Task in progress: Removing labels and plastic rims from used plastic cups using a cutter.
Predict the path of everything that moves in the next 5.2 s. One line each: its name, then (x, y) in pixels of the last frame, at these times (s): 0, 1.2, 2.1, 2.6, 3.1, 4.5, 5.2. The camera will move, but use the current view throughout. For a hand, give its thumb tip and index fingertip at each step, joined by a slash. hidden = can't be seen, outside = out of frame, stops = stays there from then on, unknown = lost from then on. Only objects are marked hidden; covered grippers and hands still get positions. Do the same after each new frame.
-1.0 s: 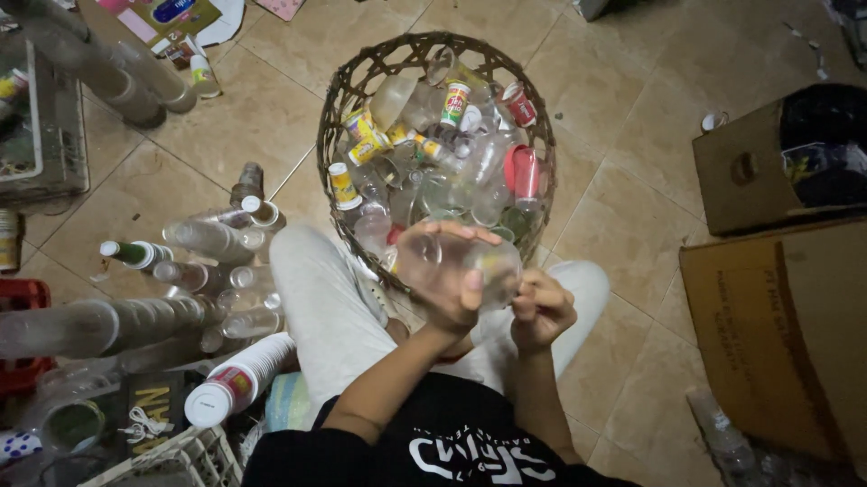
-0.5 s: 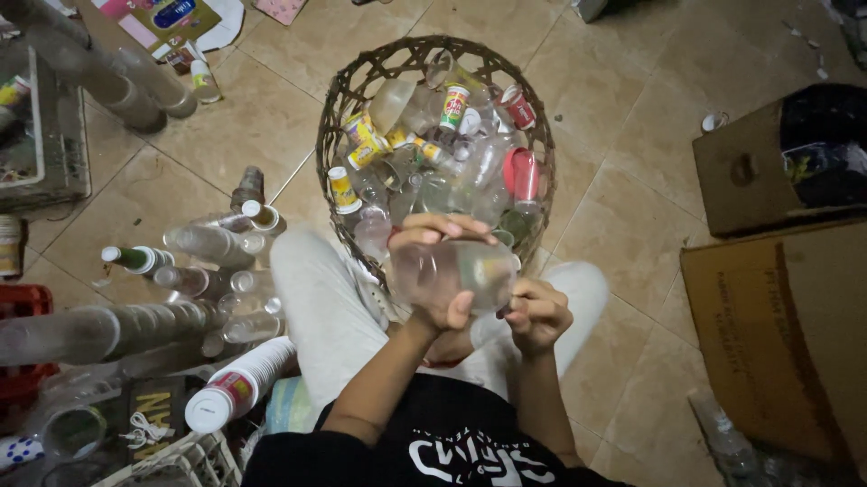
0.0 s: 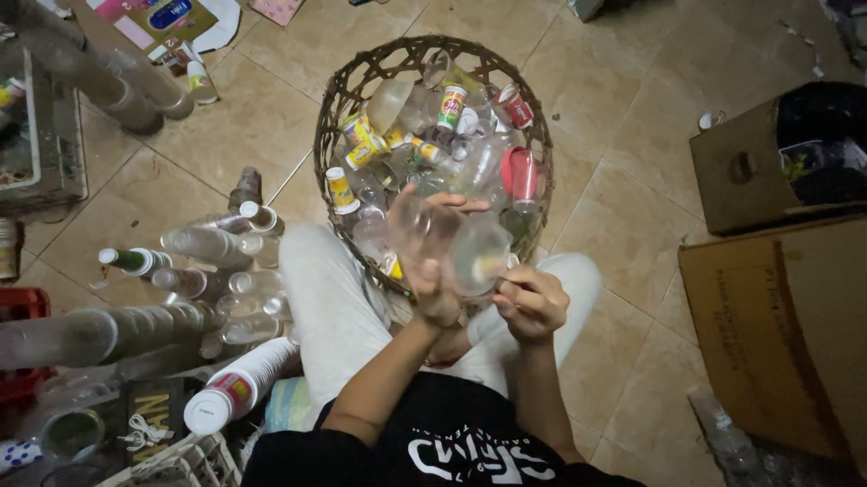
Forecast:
clear plastic cup: (451, 246) (437, 258) (435, 255) (428, 243) (434, 253) (421, 242) (425, 258)
small cutter blade: (497, 288) (494, 287) (497, 292) (483, 283) (493, 288) (474, 294) (485, 283)
left hand: (440, 269)/(411, 183) (472, 248)/(390, 202) (468, 293)/(419, 202) (474, 232)/(403, 193) (482, 252)/(426, 202) (453, 234)/(385, 200) (461, 248)/(391, 206)
right hand: (490, 294)/(497, 292) (496, 289)/(498, 291) (495, 297)/(502, 295) (484, 282)/(490, 291) (493, 284)/(502, 293) (474, 288)/(478, 295) (481, 290)/(489, 295)

